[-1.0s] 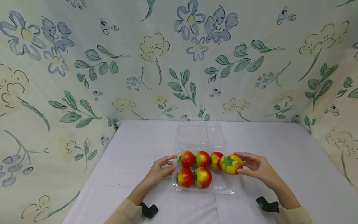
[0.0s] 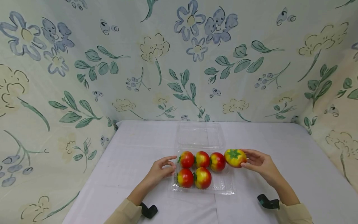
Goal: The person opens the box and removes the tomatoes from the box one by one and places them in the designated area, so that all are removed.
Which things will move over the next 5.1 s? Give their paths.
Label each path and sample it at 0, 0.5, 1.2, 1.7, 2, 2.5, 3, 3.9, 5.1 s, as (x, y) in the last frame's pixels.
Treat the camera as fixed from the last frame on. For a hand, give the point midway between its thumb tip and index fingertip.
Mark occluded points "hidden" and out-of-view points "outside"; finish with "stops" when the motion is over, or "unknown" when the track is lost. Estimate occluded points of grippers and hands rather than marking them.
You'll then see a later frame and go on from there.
red and yellow tomato: (235, 158) (237, 155) (239, 150) (242, 146) stops
right hand: (244, 158) (246, 155) (248, 150) (252, 147) (253, 147) (252, 144) stops

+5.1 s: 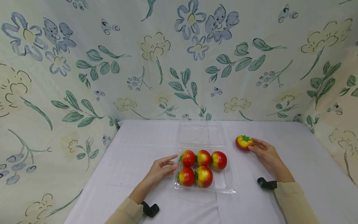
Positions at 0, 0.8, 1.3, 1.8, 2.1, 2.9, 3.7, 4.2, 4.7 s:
right hand: (253, 143) (255, 143) (258, 143) (260, 141) (262, 139) (255, 141) (240, 153) (228, 163) (220, 170)

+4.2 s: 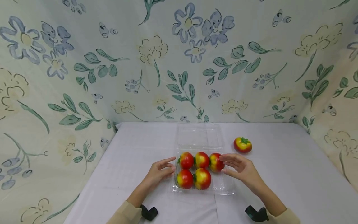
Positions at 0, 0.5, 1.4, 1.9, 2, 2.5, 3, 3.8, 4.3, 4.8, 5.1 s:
red and yellow tomato: (202, 179) (202, 179) (202, 179) (202, 178) (203, 178) (202, 179) (202, 179) (203, 179) (204, 178) (206, 175) (208, 174)
right hand: (225, 164) (218, 171) (208, 175) (206, 176) (206, 177) (206, 177) (205, 178) (206, 178) (207, 178) (212, 174) (215, 173)

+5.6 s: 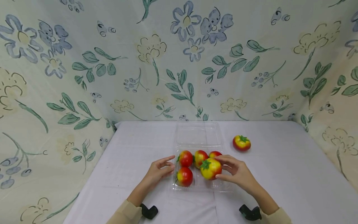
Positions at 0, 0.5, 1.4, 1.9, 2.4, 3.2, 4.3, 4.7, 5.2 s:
red and yellow tomato: (211, 169) (215, 166) (222, 161) (228, 159) (235, 158) (241, 156) (250, 155) (252, 153) (255, 151)
right hand: (219, 167) (223, 165) (231, 160) (237, 159) (244, 157) (251, 156) (258, 154) (261, 154) (265, 151)

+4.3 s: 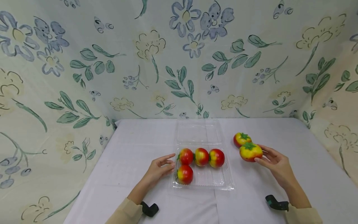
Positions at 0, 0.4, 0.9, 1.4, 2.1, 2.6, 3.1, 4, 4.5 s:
red and yellow tomato: (251, 152) (253, 151) (256, 149) (260, 147) (263, 146) (263, 145) (264, 144) (266, 142) (266, 140)
right hand: (259, 152) (262, 152) (266, 149) (270, 147) (274, 145) (273, 145) (274, 145) (275, 142) (275, 139)

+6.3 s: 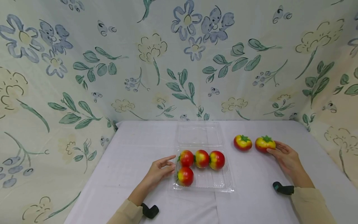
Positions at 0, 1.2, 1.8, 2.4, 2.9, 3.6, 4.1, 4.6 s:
right hand: (274, 144) (285, 143) (281, 142) (269, 145) (259, 149) (247, 154) (239, 156) (231, 161)

